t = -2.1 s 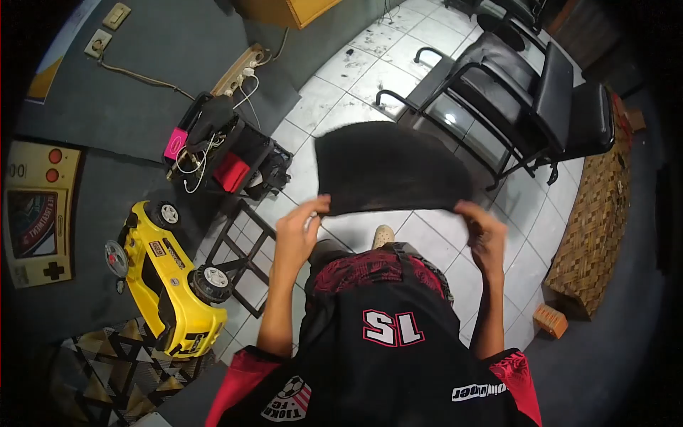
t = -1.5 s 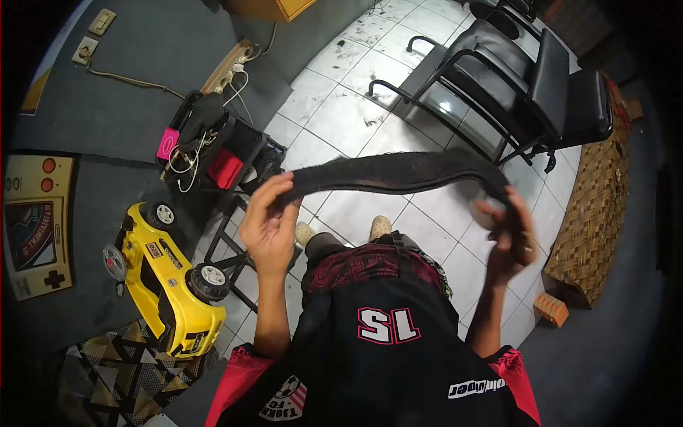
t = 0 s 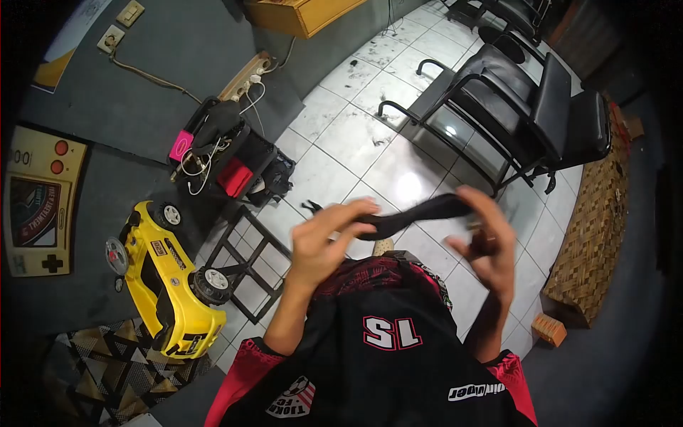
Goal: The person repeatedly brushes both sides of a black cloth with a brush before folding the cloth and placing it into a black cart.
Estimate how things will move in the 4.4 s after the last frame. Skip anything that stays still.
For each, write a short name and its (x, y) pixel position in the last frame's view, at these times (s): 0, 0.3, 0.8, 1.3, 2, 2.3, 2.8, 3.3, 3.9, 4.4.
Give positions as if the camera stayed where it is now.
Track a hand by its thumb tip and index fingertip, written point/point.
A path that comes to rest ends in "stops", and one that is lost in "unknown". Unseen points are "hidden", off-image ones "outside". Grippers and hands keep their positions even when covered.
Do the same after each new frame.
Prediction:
black towel: (406, 217) (388, 236) (423, 221) (394, 203) (359, 158) (306, 169) (276, 165) (290, 165) (284, 172) (285, 156)
wooden brush: (479, 239) (441, 248) (486, 239) (479, 234) (416, 229) (380, 236) (339, 213) (343, 225) (365, 219) (315, 191)
left hand: (360, 225)/(364, 200) (384, 246)/(370, 214) (341, 247)/(344, 236) (297, 210)/(297, 199) (274, 157)/(278, 147) (243, 170)/(244, 156) (235, 156)/(236, 152) (237, 165)/(241, 157) (225, 175)/(226, 164) (271, 164)/(267, 153)
right hand: (446, 243)/(466, 194) (407, 243)/(410, 221) (491, 208)/(494, 198) (495, 190)/(498, 183) (447, 164)/(452, 165) (415, 174)/(421, 173) (338, 173)/(349, 178) (365, 168)/(371, 160) (387, 168)/(398, 160) (299, 172)/(312, 171)

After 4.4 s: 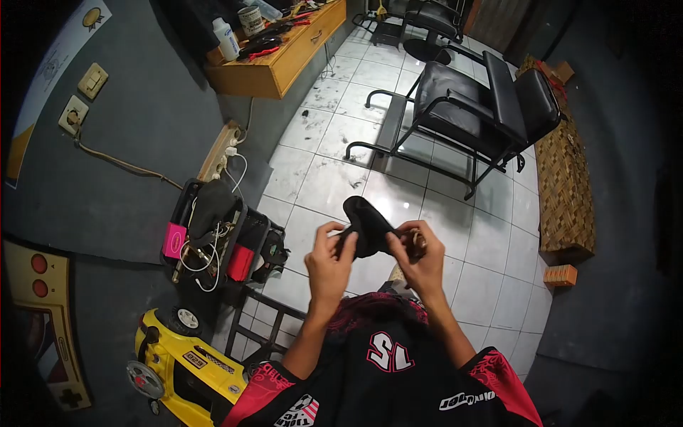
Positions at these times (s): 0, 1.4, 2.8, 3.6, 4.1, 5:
black towel: (367, 226) (370, 253) (389, 236) (436, 242) (406, 241) (400, 238)
wooden brush: (412, 248) (467, 256) (463, 257) (478, 273) (464, 264) (458, 252)
left hand: (352, 238)/(341, 228) (346, 259)/(348, 247) (337, 221)/(331, 210) (395, 271)/(406, 263) (394, 259)/(388, 212) (363, 242)/(358, 217)
right hand: (391, 237)/(400, 232) (407, 258)/(404, 239) (442, 243)/(447, 227) (485, 218)/(485, 210) (439, 282)/(455, 212) (437, 248)/(443, 230)

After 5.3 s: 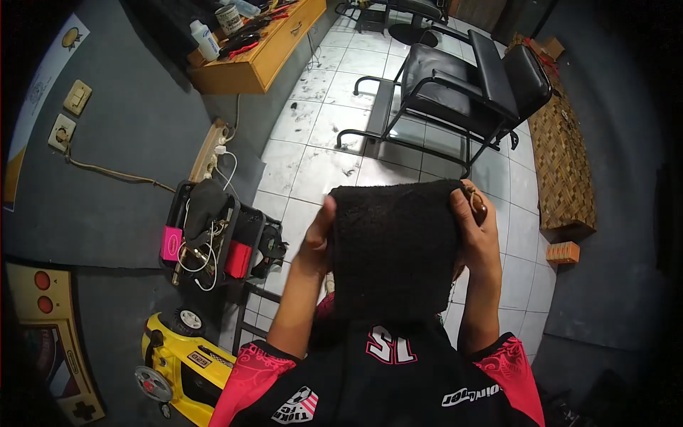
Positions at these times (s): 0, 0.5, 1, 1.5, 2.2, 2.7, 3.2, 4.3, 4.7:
black towel: (393, 248) (379, 229) (384, 237) (383, 230) (379, 233) (385, 221) (386, 250) (400, 250) (392, 241)
wooden brush: (474, 213) (454, 240) (449, 273) (443, 266) (438, 247) (441, 237) (453, 251) (452, 243) (443, 255)
left hand: (319, 196)/(368, 194) (294, 210)/(343, 188) (336, 254)/(354, 244) (342, 230)/(370, 222) (350, 223)/(375, 224) (318, 214)/(358, 219) (359, 247)/(365, 217) (392, 252)/(395, 243) (384, 243)/(378, 233)
right hand: (455, 192)/(445, 194) (429, 252)/(435, 239) (429, 230)/(431, 220) (430, 234)/(427, 223) (410, 272)/(412, 217) (415, 232)/(418, 212) (430, 260)/(422, 237) (425, 259)/(427, 228) (412, 256)/(407, 232)

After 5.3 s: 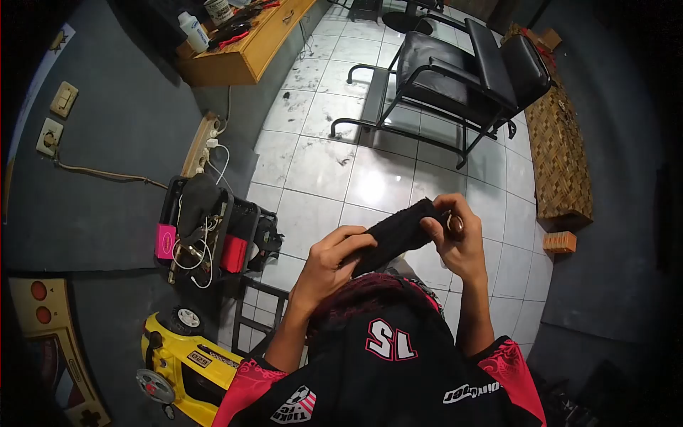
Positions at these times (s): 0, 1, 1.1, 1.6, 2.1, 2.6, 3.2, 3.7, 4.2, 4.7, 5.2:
black towel: (395, 235) (307, 254) (283, 273) (246, 237) (228, 176) (241, 175) (256, 173) (264, 202) (241, 218) stops
wooden brush: (455, 225) (391, 239) (369, 245) (328, 226) (312, 185) (300, 155) (300, 150) (289, 203) (268, 240) (264, 247) (256, 222)
left hand: (364, 250)/(368, 239) (297, 247)/(296, 223) (279, 250)/(261, 226) (250, 235)/(249, 223) (230, 202)/(226, 196) (208, 190)/(225, 190) (257, 207)/(254, 210) (256, 237)/(259, 248) (233, 236)/(235, 235) (239, 230)/(236, 232) (246, 231)/(238, 229)
right hand: (421, 221)/(435, 208) (359, 246)/(353, 232) (339, 260)/(336, 249) (310, 242)/(303, 209) (293, 181)/(304, 169) (280, 166)/(279, 173) (286, 167)/(281, 155) (279, 206)/(285, 203) (246, 217)/(250, 216) (246, 213)/(251, 214) (253, 221)/(254, 220)

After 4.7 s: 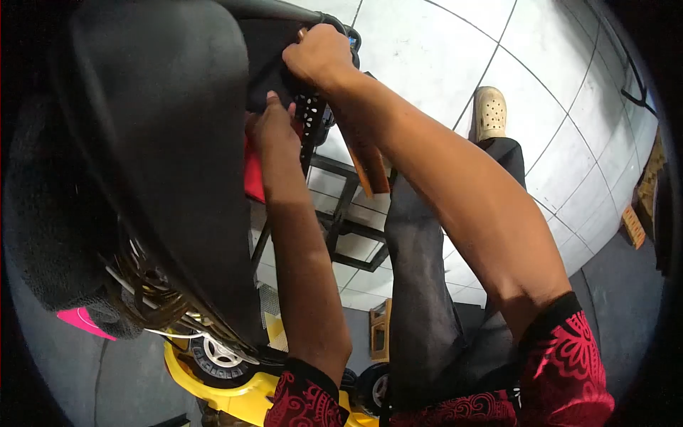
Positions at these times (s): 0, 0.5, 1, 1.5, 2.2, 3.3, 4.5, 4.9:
black towel: (271, 66) (282, 69) hidden hidden hidden (277, 89) stops
wooden brush: (364, 158) (373, 129) outside hidden hidden hidden hidden hidden
left hand: (270, 96)/(260, 98) (297, 105)/(269, 98) (490, 377)/(474, 348) outside (111, 312)/(126, 306) unknown
right hand: (290, 50)/(305, 49) (360, 124)/(361, 113) outside/(560, 418) unknown

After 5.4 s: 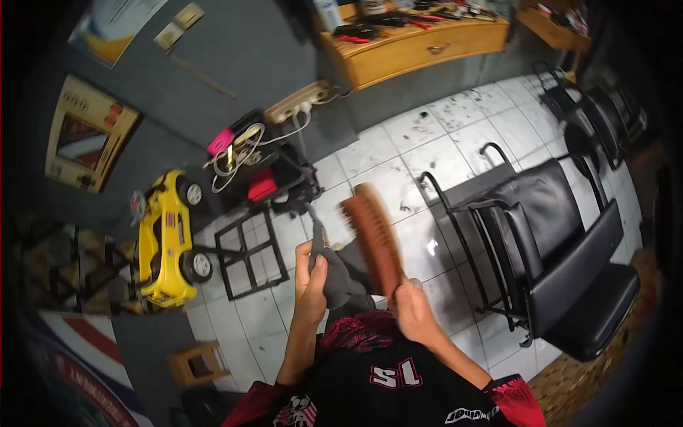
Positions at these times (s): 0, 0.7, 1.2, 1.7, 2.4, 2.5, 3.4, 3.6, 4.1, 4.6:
wooden brush: (376, 241) (265, 317) (277, 311) (314, 327) (256, 326) (229, 334) (279, 340) (263, 330) (308, 339) (270, 344)
dark gray cloth with label: (341, 275) (261, 336) (245, 341) (238, 351) (220, 356) (223, 352) (224, 354) (233, 354) (225, 354) (206, 344)
left hand: (319, 258)/(319, 244) (232, 328)/(233, 320) (222, 342)/(228, 337) (210, 352)/(212, 340) (197, 354)/(203, 345) (203, 354)/(208, 346) (187, 355)/(193, 344) (197, 352)/(200, 345) (189, 359)/(185, 343) (182, 357)/(173, 339)
right hand: (398, 287)/(391, 293) (298, 343)/(299, 342) (292, 347)/(295, 353) (327, 344)/(338, 343) (276, 352)/(288, 353) (251, 364)/(258, 368) (288, 352)/(298, 349) (280, 349)/(294, 351) (304, 342)/(318, 341) (274, 348)/(279, 346)

